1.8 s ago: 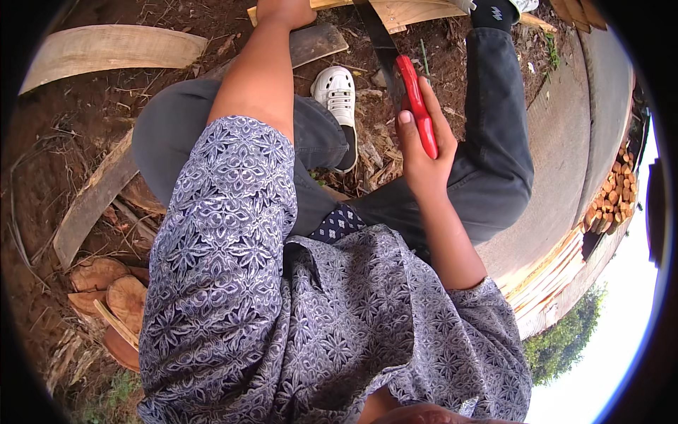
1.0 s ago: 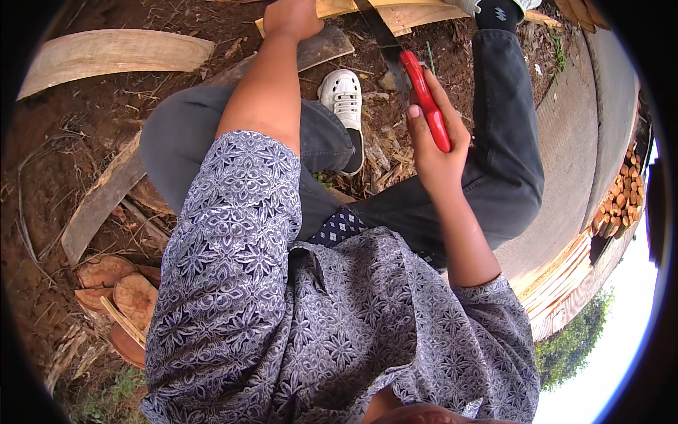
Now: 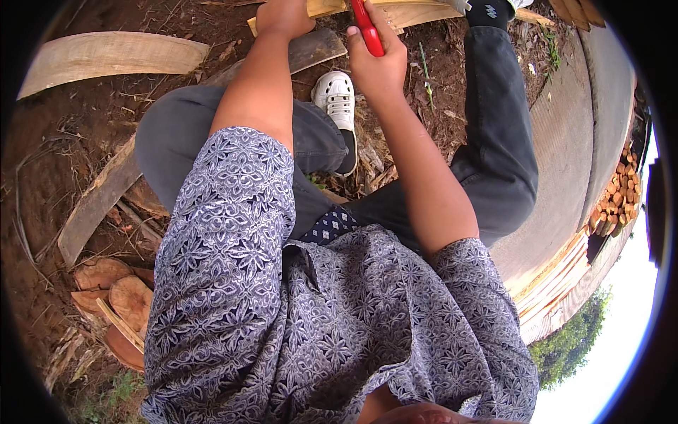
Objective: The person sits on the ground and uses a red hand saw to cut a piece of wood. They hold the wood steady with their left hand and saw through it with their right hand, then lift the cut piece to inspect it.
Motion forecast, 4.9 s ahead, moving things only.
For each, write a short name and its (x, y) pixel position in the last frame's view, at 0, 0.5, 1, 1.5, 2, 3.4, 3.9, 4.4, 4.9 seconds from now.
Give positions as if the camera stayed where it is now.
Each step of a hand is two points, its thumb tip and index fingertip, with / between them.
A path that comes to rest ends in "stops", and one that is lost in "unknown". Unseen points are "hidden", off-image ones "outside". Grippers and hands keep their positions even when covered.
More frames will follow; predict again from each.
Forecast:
hand saw with red handle: (359, 13) (400, 76) (371, 39) (374, 8) (392, 66) outside (389, 65) outside (396, 67)
long yellow wood strip: (390, 2) (375, 5) (387, 2) (410, 3) outside outside outside outside outside
right hand: (353, 28)/(367, 6) (406, 127)/(423, 91) (367, 75)/(383, 45) (361, 9)/outside (401, 115)/(415, 79) (340, 21)/outside (395, 110)/(405, 77) (344, 16)/outside (408, 113)/(416, 82)

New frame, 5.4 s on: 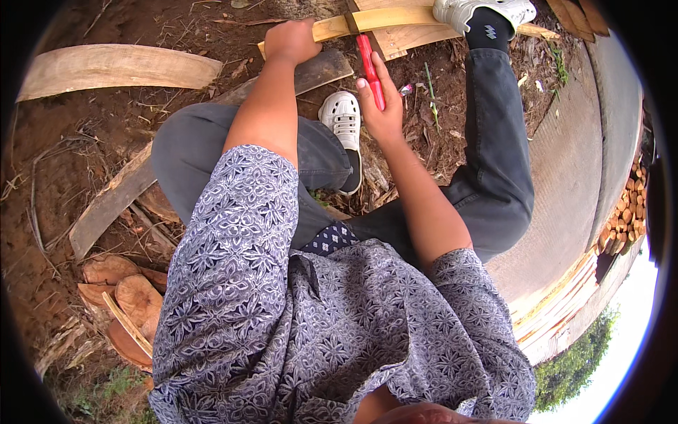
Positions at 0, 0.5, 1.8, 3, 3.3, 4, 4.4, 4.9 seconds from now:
hand saw with red handle: (363, 47) (387, 80) (359, 28) (393, 86) (375, 46) (405, 100) (361, 27) (413, 100)
right hand: (359, 80)/(373, 54) (400, 121)/(410, 90) (359, 57)/(373, 34) (395, 131)/(410, 101) (382, 78)/(392, 55) (418, 150)/(432, 113) (358, 44)/(371, 24) (429, 148)/(442, 115)

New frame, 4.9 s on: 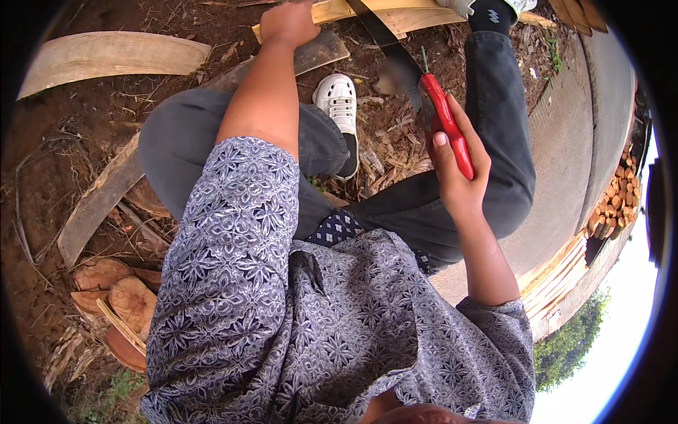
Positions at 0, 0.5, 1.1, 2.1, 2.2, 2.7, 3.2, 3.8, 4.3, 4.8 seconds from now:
hand saw with red handle: (420, 84) (357, 1) (358, 7) (384, 56) (400, 75) (368, 15) (369, 32) (394, 52) (367, 19) (386, 43)
left hand: (315, 24)/(308, 14) (319, 27)/(308, 8) (322, 32)/(310, 18) (322, 31)/(309, 18) (323, 32)/(310, 18) (325, 32)/(311, 18) (324, 32)/(311, 18) (323, 35)/(311, 21) (325, 33)/(314, 18) (324, 30)/(313, 20)
right hand: (436, 134)/(448, 99) (357, 28)/(369, 5) (355, 35)/(371, 12) (391, 101)/(402, 72) (411, 129)/(424, 97) (369, 40)/(383, 18) (371, 70)/(384, 43) (414, 87)/(420, 61) (367, 55)/(380, 31) (399, 78)/(407, 52)

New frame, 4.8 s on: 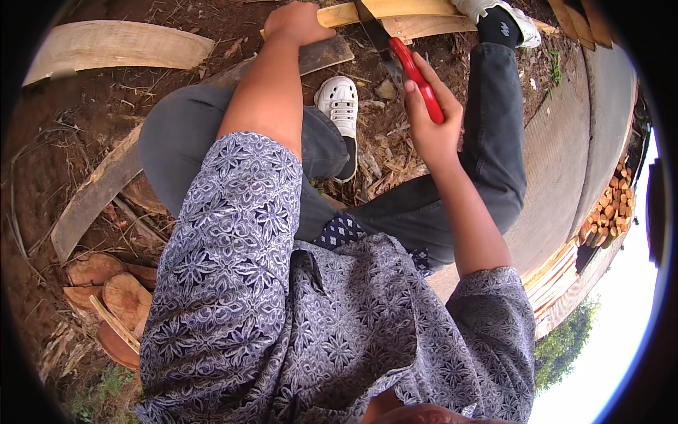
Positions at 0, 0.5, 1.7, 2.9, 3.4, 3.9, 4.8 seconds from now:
hand saw with red handle: (393, 49) (376, 28) (406, 90) (491, 87) (545, 166) (613, 214) (605, 154)
long yellow wood strip: (403, 6) (403, 4) (394, 4) outside stops
short yellow wood block: hidden hidden hidden (324, 7) (322, 96) (305, 29) outside
left hand: (330, 31)/(318, 20) (326, 33)/(315, 17) (327, 33)/(314, 17) (338, 21)/(330, 1) (276, 49)/(369, 43) (335, 9)/(312, 1) outside
right hand: (404, 85)/(413, 59) (374, 64)/(389, 39) (410, 143)/(425, 114) (506, 140)/(509, 104) (549, 238)/(560, 182) (618, 267)/(630, 214) (623, 223)/(616, 170)

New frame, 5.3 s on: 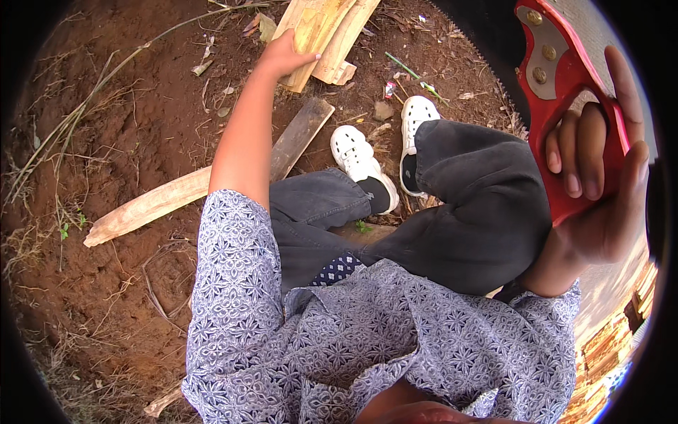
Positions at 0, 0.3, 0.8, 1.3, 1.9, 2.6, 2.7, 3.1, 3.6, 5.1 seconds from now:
hand saw with red handle: (527, 48) (536, 62) (553, 72) (558, 76) hidden hidden hidden hidden hidden (522, 30)
long yellow wood strip: (331, 15) (330, 21) (329, 21) (327, 20) (326, 19) (326, 19) (327, 18) (330, 19) (330, 15) outside
short yellow wood block: (304, 34) (308, 38) (315, 33) (315, 31) (313, 31) (314, 31) (314, 31) (315, 31) (313, 31) (285, 71)
left hand: (319, 58)/(300, 37) (322, 61)/(298, 41) (326, 62)/(302, 46) (326, 61)/(301, 46) (326, 60)/(298, 47) (325, 60)/(300, 45) (326, 59)/(301, 44) (326, 58)/(301, 45) (326, 57)/(299, 44) (302, 80)/(282, 65)
right hand: (644, 157)/(585, 49) (647, 163)/(587, 54) (640, 164)/(603, 71) (644, 153)/(598, 63) unknown

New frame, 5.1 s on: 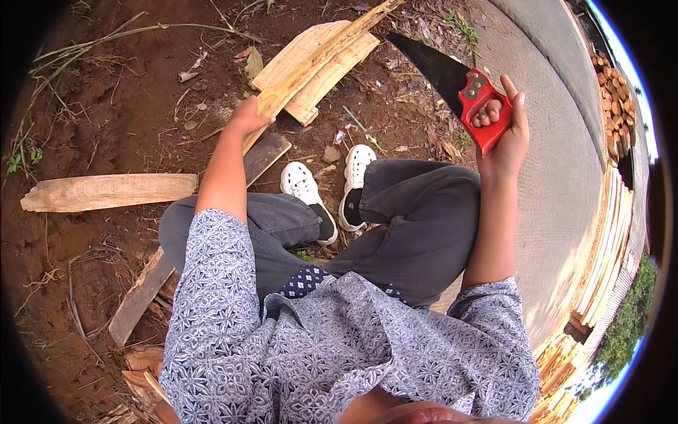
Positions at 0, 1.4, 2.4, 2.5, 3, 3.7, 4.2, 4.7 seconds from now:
hand saw with red handle: (462, 89) (323, 93) (305, 139) (301, 140) (306, 144) (314, 144) (303, 143) (297, 142)
long yellow wood strip: (323, 54) (302, 89) (302, 87) (302, 87) (297, 83) (307, 81) (303, 88) (285, 105)
short yellow wood block: (264, 108) (244, 125) stops
left hand: (276, 120)/(261, 103) (259, 131)/(247, 113) (261, 131)/(247, 113) (261, 131)/(246, 113) (260, 127)/(246, 111) (261, 128)/(250, 107) (262, 127)/(248, 111) (270, 126)/(248, 117)
right hand: (523, 96)/(499, 80) (358, 125)/(360, 89) (320, 180)/(321, 145) (317, 182)/(317, 148) (322, 178)/(329, 146) (336, 171)/(339, 149) (322, 170)/(327, 147) (314, 168)/(319, 147)

